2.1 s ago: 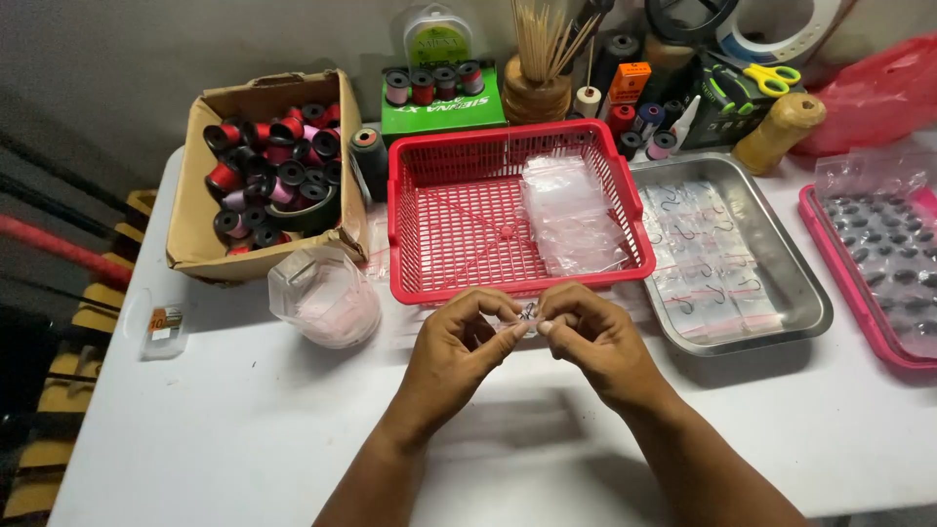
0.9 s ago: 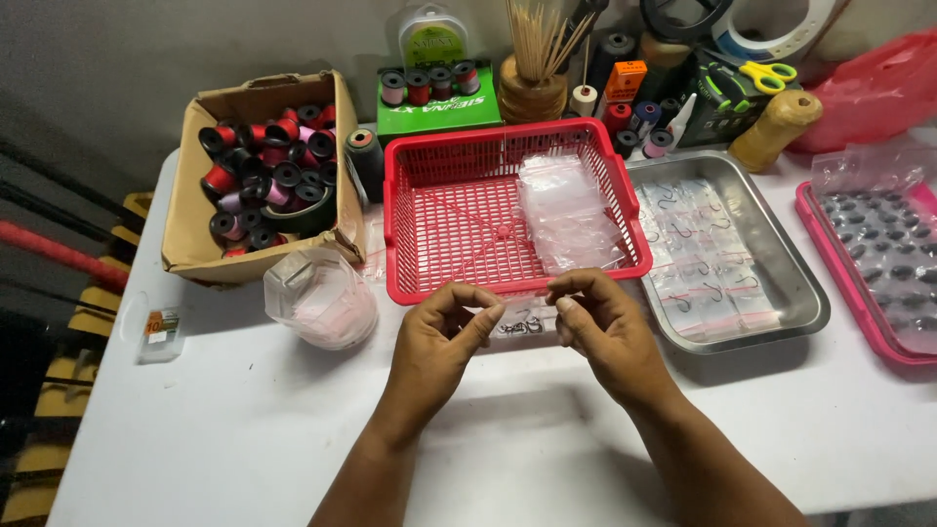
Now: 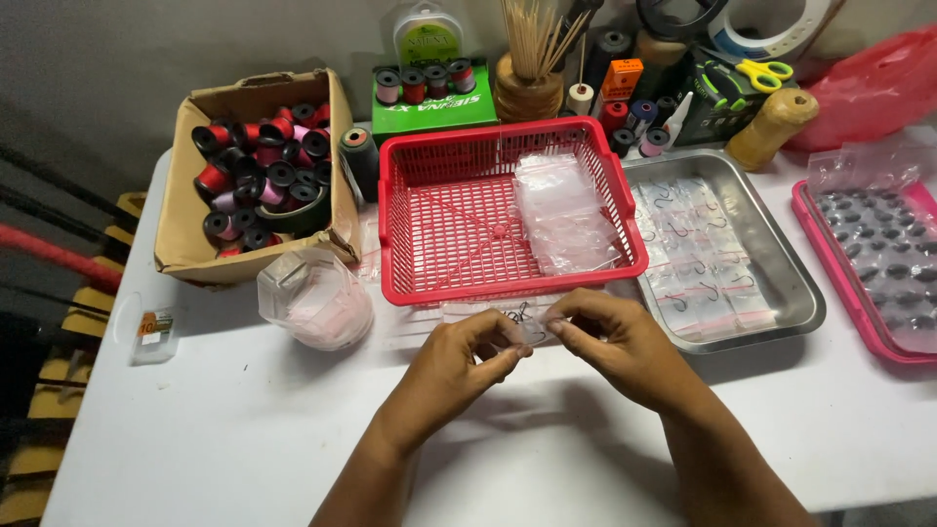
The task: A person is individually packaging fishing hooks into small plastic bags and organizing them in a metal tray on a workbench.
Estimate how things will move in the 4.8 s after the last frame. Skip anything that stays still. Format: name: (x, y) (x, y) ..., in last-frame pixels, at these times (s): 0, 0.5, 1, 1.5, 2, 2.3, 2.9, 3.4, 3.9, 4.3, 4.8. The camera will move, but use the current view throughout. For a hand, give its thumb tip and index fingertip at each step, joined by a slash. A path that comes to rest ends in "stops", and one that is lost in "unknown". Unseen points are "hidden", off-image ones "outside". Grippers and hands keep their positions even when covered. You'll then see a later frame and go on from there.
small clear zip bag with a hook inside: (536, 332) (597, 333) (789, 193) (779, 208) (810, 200) (807, 202) (834, 217) (800, 227) (835, 213) (817, 206) (742, 230)
left hand: (524, 354)/(519, 356) (554, 400)/(544, 395) (577, 417)/(566, 414) (581, 410)/(568, 409) (569, 405)/(560, 403) (569, 404)/(562, 402) (570, 402)/(560, 402) (562, 407)/(558, 404) (569, 401)/(562, 402) stops
right hand: (552, 326)/(543, 329) (626, 334)/(614, 325) (807, 195)/(816, 186) (803, 218)/(803, 208) (845, 212)/(857, 198) (842, 215)/(847, 202) (872, 234)/(868, 218) (830, 241)/(837, 235) (880, 229)/(852, 207) (857, 225)/(862, 214) (751, 252)/(749, 247)

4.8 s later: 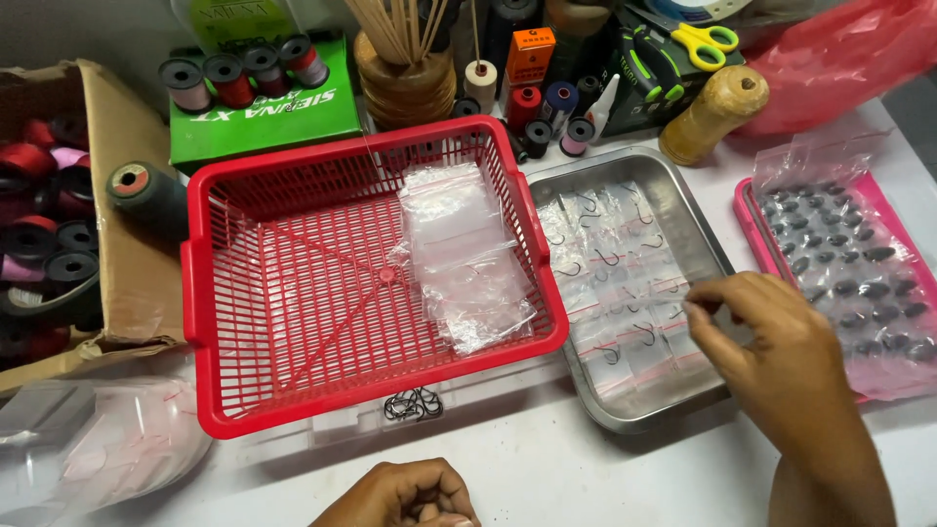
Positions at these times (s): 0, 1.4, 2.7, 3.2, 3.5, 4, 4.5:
small clear zip bag with a hook inside: (679, 305) (653, 300) (660, 289) (671, 289) stops
left hand: (473, 523)/(470, 521) (475, 522)/(472, 520) (476, 526)/(467, 521) outside outside outside (95, 423)/(161, 376)
right hand: (690, 314)/(688, 306) (652, 303)/(655, 300) (647, 337)/(642, 314) (705, 311)/(688, 292) (648, 330)/(631, 317) outside/(431, 517) (438, 522)/(436, 509)

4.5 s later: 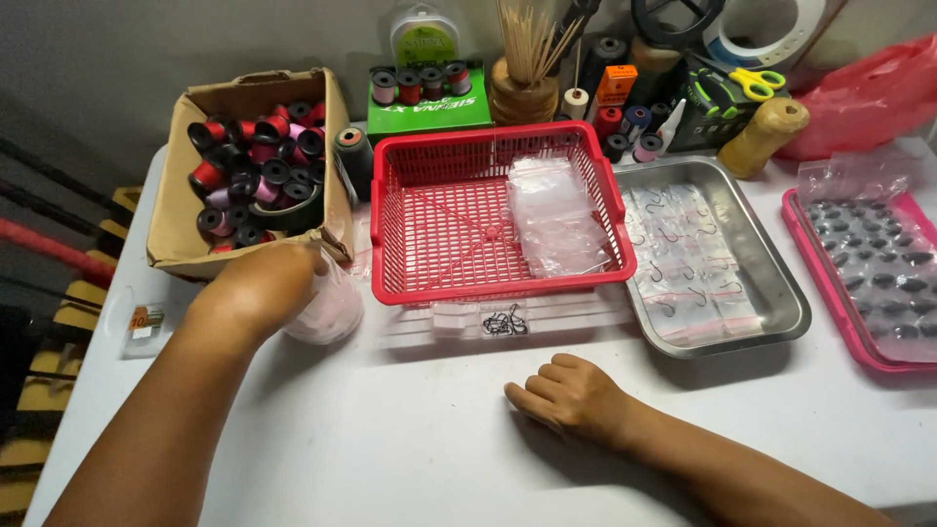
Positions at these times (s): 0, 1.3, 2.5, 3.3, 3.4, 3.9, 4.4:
small clear zip bag: hidden hidden (533, 302) (536, 314) (543, 320) (535, 320) (536, 317)
left hand: (291, 287)/(325, 274) (299, 289)/(308, 291) (531, 313)/(539, 303) (522, 326)/(505, 285) (552, 360)/(530, 303) (521, 325)/(523, 317) (525, 331)/(517, 313)
right hand: (517, 395)/(514, 390) (520, 389)/(520, 388) (537, 303)/(535, 293) (566, 299)/(569, 335) (567, 297)/(578, 339) (542, 324)/(553, 314) (556, 320)/(524, 322)

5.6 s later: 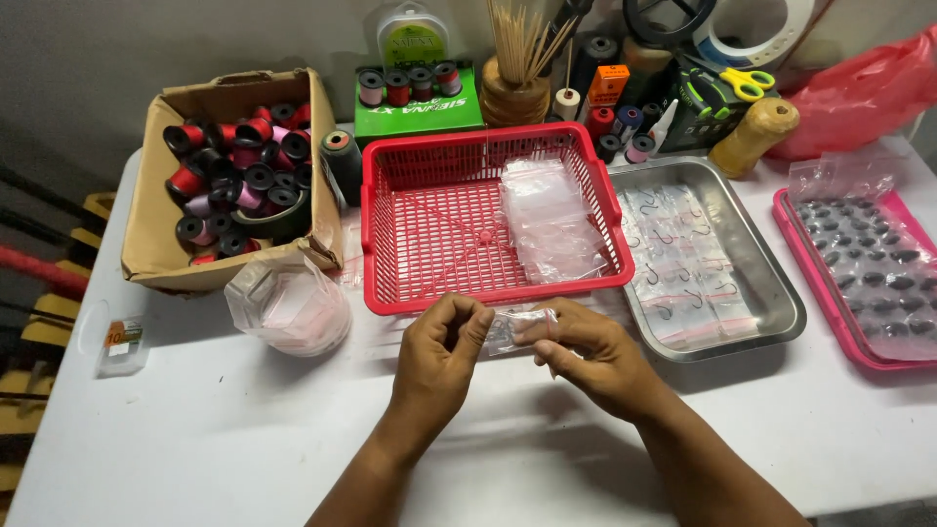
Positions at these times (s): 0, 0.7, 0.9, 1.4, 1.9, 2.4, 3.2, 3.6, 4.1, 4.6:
small clear zip bag: (517, 329) (517, 337) (482, 326) (449, 315) (450, 316) (449, 319) (454, 315) (476, 327) (526, 349) (525, 353)
black fishing hook: hidden hidden hidden hidden hidden hidden (508, 331) (526, 322) (537, 320) (539, 324)
left hand: (490, 313)/(486, 332) (538, 359)/(522, 318) (514, 342)/(492, 297) (476, 320)/(458, 287) (480, 318)/(459, 286) (480, 319)/(461, 288) (484, 321)/(463, 288) (506, 340)/(489, 299) (552, 367)/(542, 330) (552, 366)/(541, 336)
right hand: (538, 348)/(517, 343) (531, 350)/(512, 366) (565, 320)/(534, 320) (527, 337)/(523, 327) (524, 334)/(511, 331) (516, 326)/(512, 334) (505, 345)/(510, 333) (539, 324)/(532, 318) (544, 314)/(548, 326) (542, 319)/(544, 318)

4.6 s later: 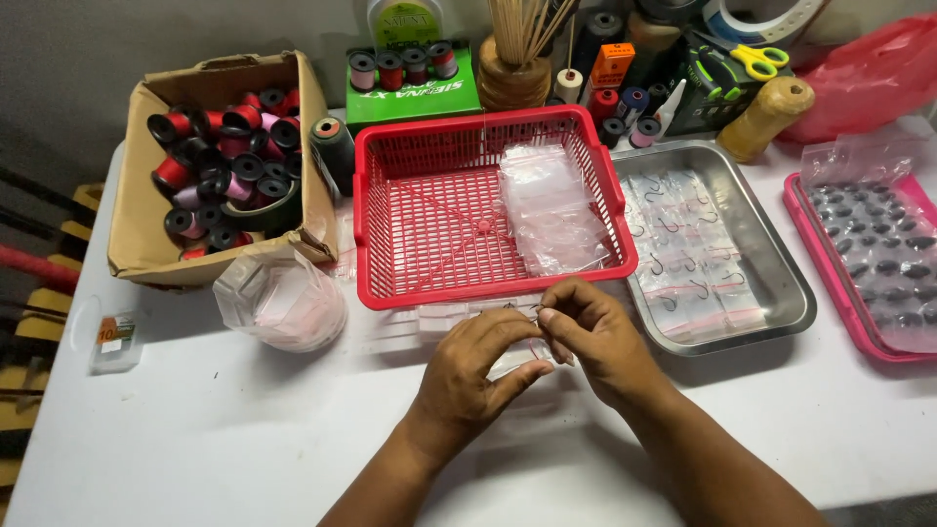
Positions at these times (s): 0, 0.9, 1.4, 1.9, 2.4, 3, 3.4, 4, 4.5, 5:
small clear zip bag: (524, 351) (506, 329) (508, 332) (509, 332) (509, 332) (512, 320) (516, 315) (513, 324) (512, 332) (513, 332)
black fishing hook: (539, 319) (538, 318) (524, 333) (520, 336) (512, 335) (512, 322) (515, 321) (512, 328) (509, 337) hidden
left hand: (552, 365)/(541, 333) (534, 353)/(509, 308) (533, 352)/(510, 312) (532, 351)/(509, 309) (527, 349)/(509, 311) (516, 344)/(504, 288) (519, 344)/(511, 295) (526, 346)/(518, 303) (530, 358)/(525, 314) (522, 341)/(524, 323)
right hand: (542, 315)/(544, 313) (551, 316)/(553, 319) (529, 332)/(533, 340) (531, 330)/(535, 343) (516, 353)/(511, 342) (540, 334)/(529, 330) (550, 325)/(542, 314) (535, 333)/(534, 332) (540, 330)/(533, 337) (536, 351)/(530, 348)

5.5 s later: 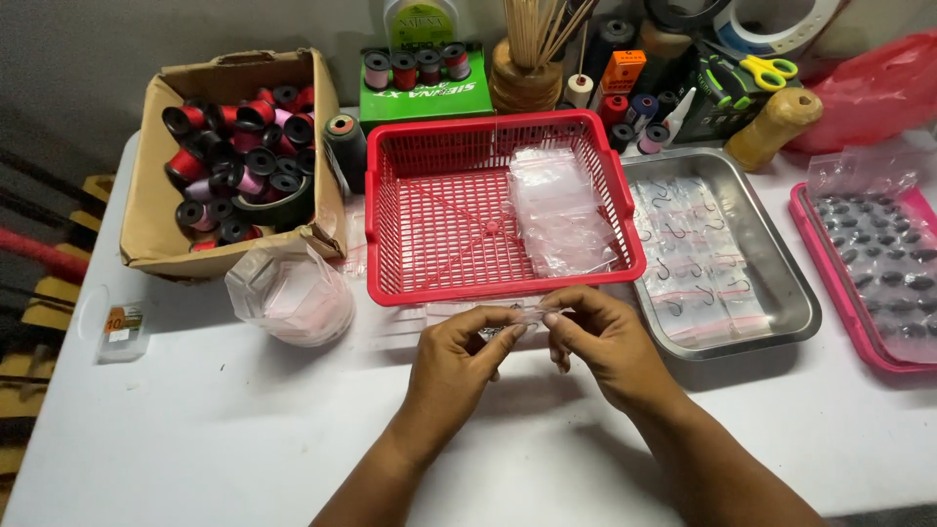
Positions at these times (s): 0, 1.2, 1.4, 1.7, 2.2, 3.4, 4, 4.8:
right hand: (549, 321)/(542, 313) (544, 325)/(542, 317) (542, 325)/(540, 322) (538, 331)/(537, 320) (549, 327)/(547, 324) (539, 330)/(540, 324) (540, 333)/(546, 330) (552, 332)/(559, 327)

